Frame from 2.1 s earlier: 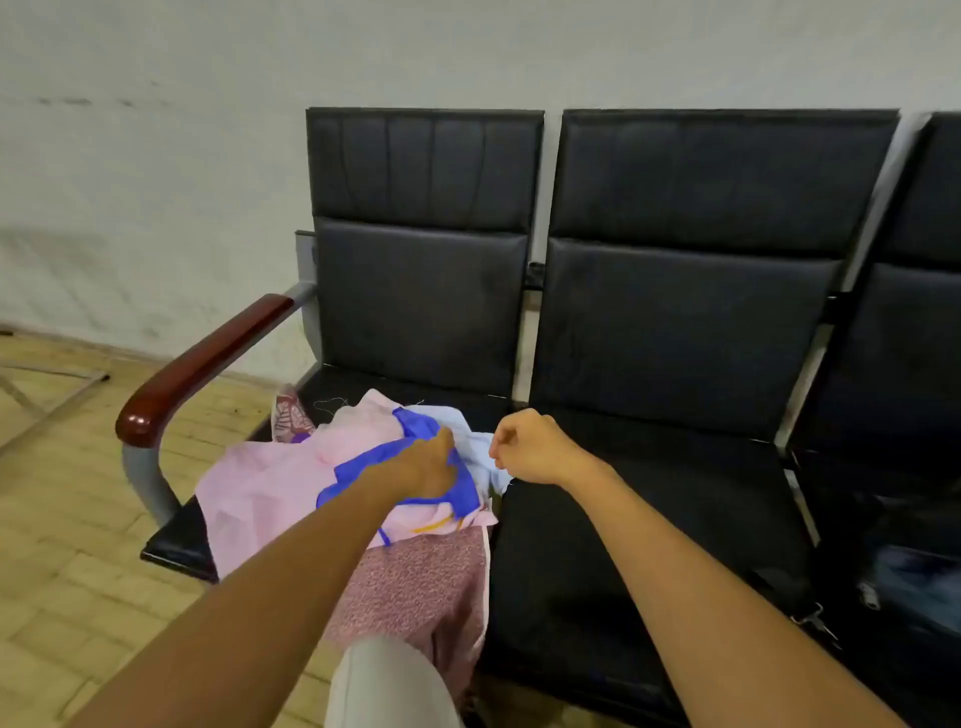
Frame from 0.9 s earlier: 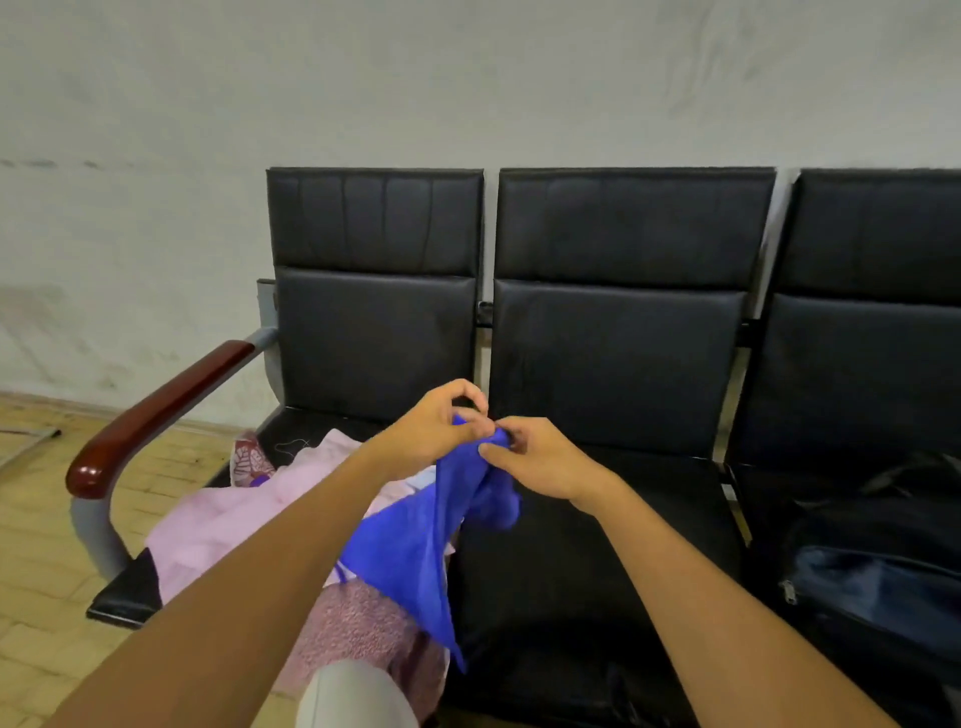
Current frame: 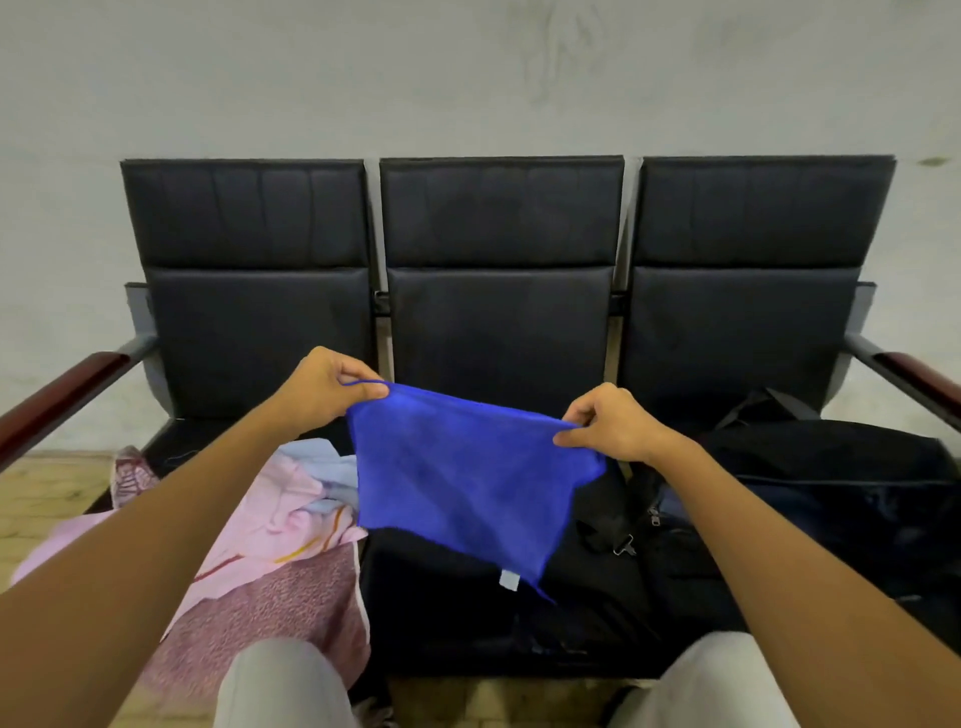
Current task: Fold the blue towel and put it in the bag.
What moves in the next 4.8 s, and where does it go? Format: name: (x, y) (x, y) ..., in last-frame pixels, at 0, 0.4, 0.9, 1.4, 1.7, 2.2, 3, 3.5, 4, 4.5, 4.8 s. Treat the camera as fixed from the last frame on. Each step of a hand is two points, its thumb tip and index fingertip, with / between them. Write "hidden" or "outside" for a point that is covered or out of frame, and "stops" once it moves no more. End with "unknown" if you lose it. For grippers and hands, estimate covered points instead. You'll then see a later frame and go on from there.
blue towel: (466, 473) (451, 471) (466, 486) (484, 391) (480, 474) (480, 521) (479, 529) (478, 542) (479, 552) (477, 563) (479, 564)
left hand: (380, 389)/(387, 391) (357, 394)/(357, 405) (366, 400)/(358, 409) (384, 394)/(388, 397) (407, 517)/(405, 514) (440, 579)/(417, 571) (440, 541)/(429, 527) (437, 535)/(426, 538) (423, 511)/(419, 487) (423, 512)/(413, 512) (412, 524)/(416, 511)
right hand: (558, 439)/(563, 439) (570, 427)/(563, 411) (573, 393)/(577, 395) (576, 383)/(576, 380) (570, 529)/(573, 522) (552, 583)/(553, 579) (536, 528)/(556, 538) (539, 530)/(570, 547) (545, 516)/(550, 495) (548, 517)/(562, 532) (550, 514)/(553, 507)

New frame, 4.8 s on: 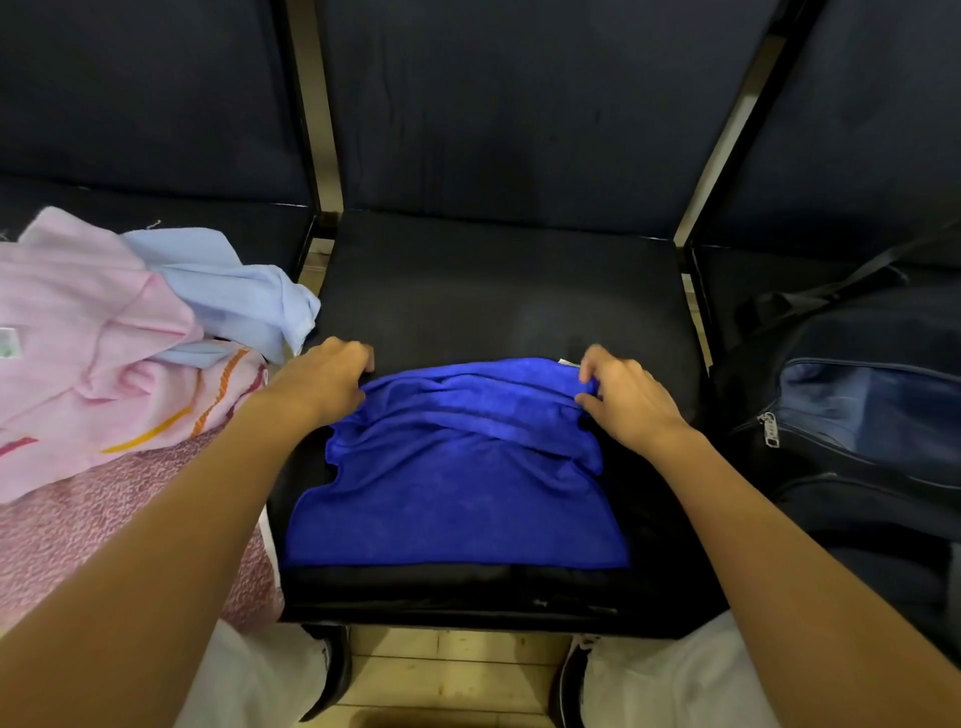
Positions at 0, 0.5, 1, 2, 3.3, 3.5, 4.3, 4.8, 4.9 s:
blue towel: (463, 458) (462, 436) (467, 425) (467, 458) (464, 481) (463, 481) (461, 491) (461, 476) (461, 477)
left hand: (359, 391)/(366, 369) (351, 317)/(343, 306) (346, 306)/(344, 302) (330, 405)/(310, 405) (327, 543)/(331, 530) (327, 536)/(332, 530) (341, 561)/(332, 540) (470, 542)/(459, 539) (467, 539)/(456, 537)
right hand: (580, 394)/(589, 385) (604, 345)/(593, 336) (603, 332)/(604, 313) (594, 415)/(596, 410) (609, 543)/(614, 540) (586, 530)/(610, 532) (581, 502)/(606, 494) (575, 542)/(572, 535) (587, 540)/(576, 538)

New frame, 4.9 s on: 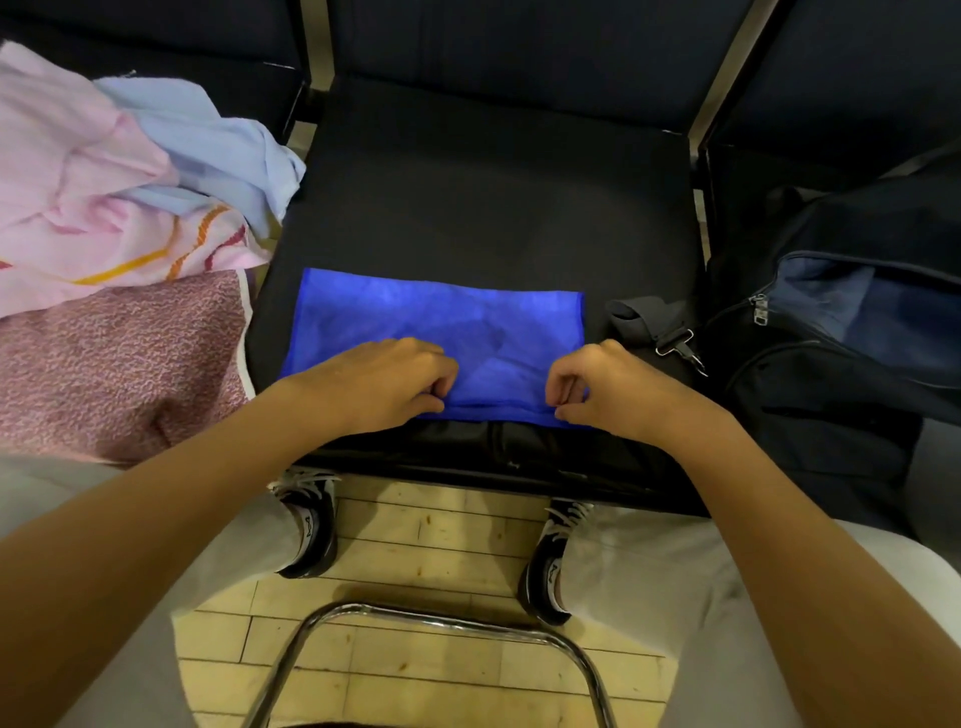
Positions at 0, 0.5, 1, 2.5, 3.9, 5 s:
blue towel: (443, 342) (446, 346) (447, 348) (445, 357) (451, 260) (481, 220)
left hand: (445, 401)/(435, 399) (438, 418)/(425, 415) (439, 421)/(419, 418) (338, 420)/(332, 411) (267, 164)/(266, 161) (282, 105)/(305, 103)
right hand: (564, 413)/(553, 409) (571, 426)/(553, 426) (564, 439)/(557, 437) (572, 447)/(566, 441) (638, 218)/(630, 216) (681, 185)/(667, 207)

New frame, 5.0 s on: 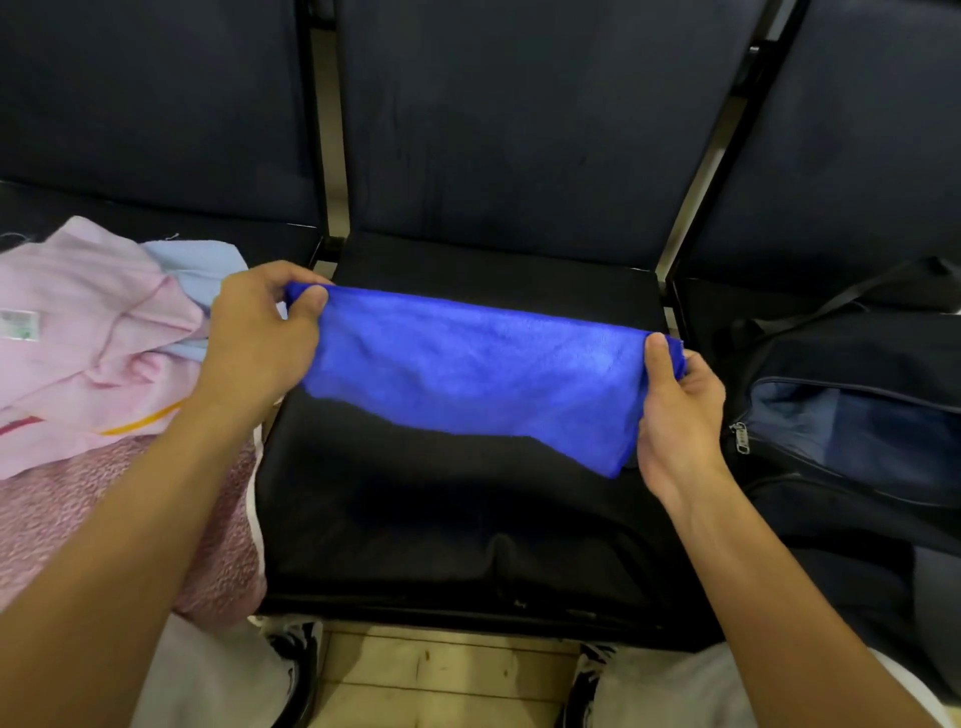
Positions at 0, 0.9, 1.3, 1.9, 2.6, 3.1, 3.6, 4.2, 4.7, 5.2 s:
blue towel: (480, 372) (505, 444) (499, 427) (498, 433) (502, 415) (498, 418) (494, 405) (511, 412) (492, 407) (490, 395)
left hand: (311, 288)/(331, 285) (506, 385)/(527, 353) (499, 366)/(513, 359) (503, 378)/(504, 376) (447, 395)/(425, 390) (459, 361)/(431, 358) (447, 317)/(464, 337) (463, 359)/(480, 356) (456, 356)/(468, 360) (440, 345)/(422, 320)
right hand: (653, 337)/(643, 356) (528, 363)/(514, 358) (517, 369)/(492, 384) (522, 370)/(497, 399) (553, 353)/(535, 365) (577, 345)/(562, 374) (570, 349)/(537, 358) (561, 351)/(526, 362) (558, 363)/(529, 369) (552, 372)/(575, 341)

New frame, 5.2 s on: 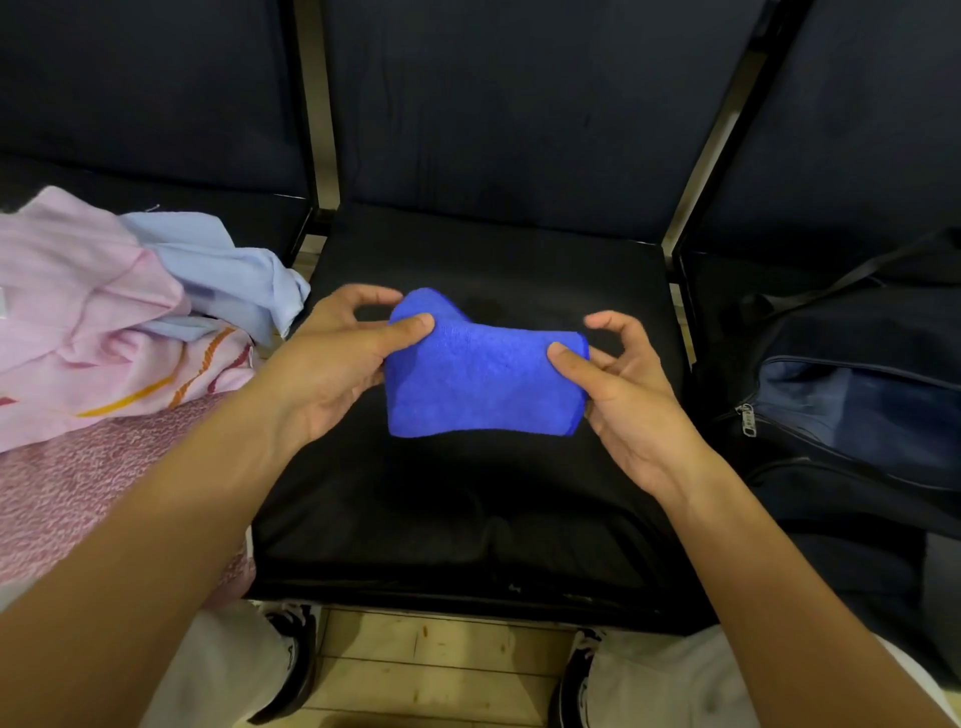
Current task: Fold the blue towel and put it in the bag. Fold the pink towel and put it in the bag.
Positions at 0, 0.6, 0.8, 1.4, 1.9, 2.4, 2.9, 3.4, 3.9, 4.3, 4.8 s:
blue towel: (483, 375) (483, 366) (495, 360) (506, 349) (550, 344) (848, 396) (862, 420) (863, 407) (879, 402) stops
left hand: (431, 322)/(412, 295) (434, 339)/(421, 328) (435, 301)/(429, 306) (443, 350)/(457, 302) (539, 376)/(526, 325) (867, 415)/(882, 375) (871, 425)/(877, 382) (881, 400)/(866, 368) (873, 426)/(877, 441) (557, 369)/(566, 376) (271, 356)/(270, 352)
right hand: (550, 351)/(575, 318) (542, 348)/(540, 350) (561, 328)/(549, 332) (574, 341)/(571, 334) (642, 330)/(641, 321) outside outside outside (904, 425)/(893, 431) (632, 312)/(624, 342) (335, 361)/(341, 373)

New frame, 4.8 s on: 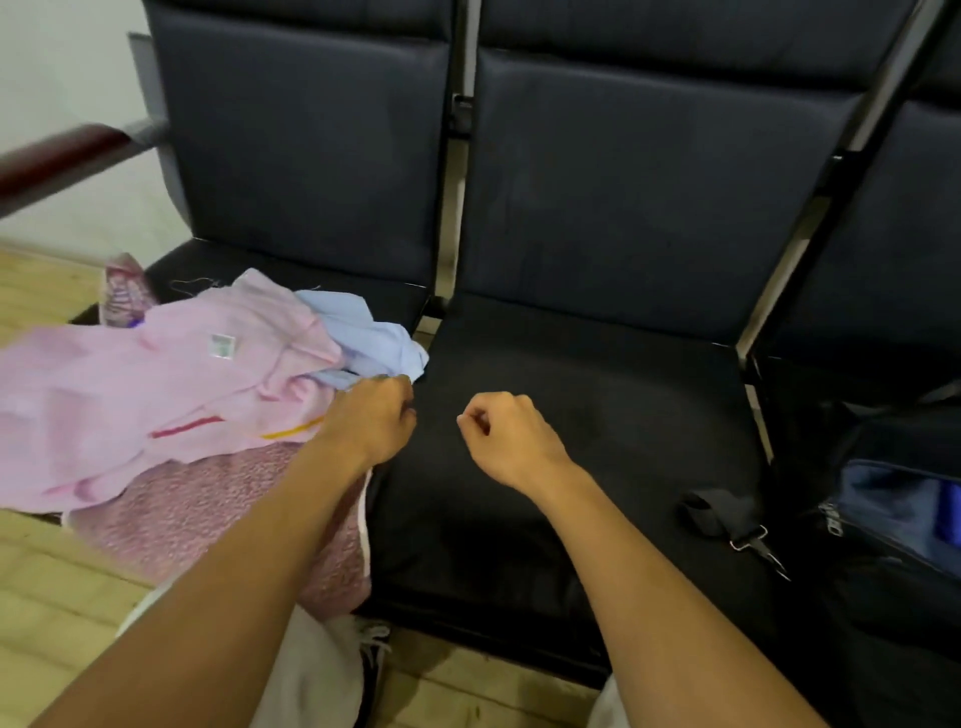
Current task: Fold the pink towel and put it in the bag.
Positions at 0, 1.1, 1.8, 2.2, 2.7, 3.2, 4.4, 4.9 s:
plain pink towel: (150, 383) (130, 381) (168, 382) (186, 385) (195, 384) (199, 385) hidden hidden
left hand: (407, 407)/(404, 404) (380, 389)/(373, 376) (380, 394)/(374, 393) (402, 384)/(410, 379) (391, 366)/(373, 381) (430, 393)/(427, 390) outside unknown
right hand: (460, 415)/(461, 426) (389, 397)/(376, 409) (440, 389)/(422, 374) (391, 419)/(383, 386) (455, 355)/(441, 352) (450, 380)/(431, 394) outside unknown

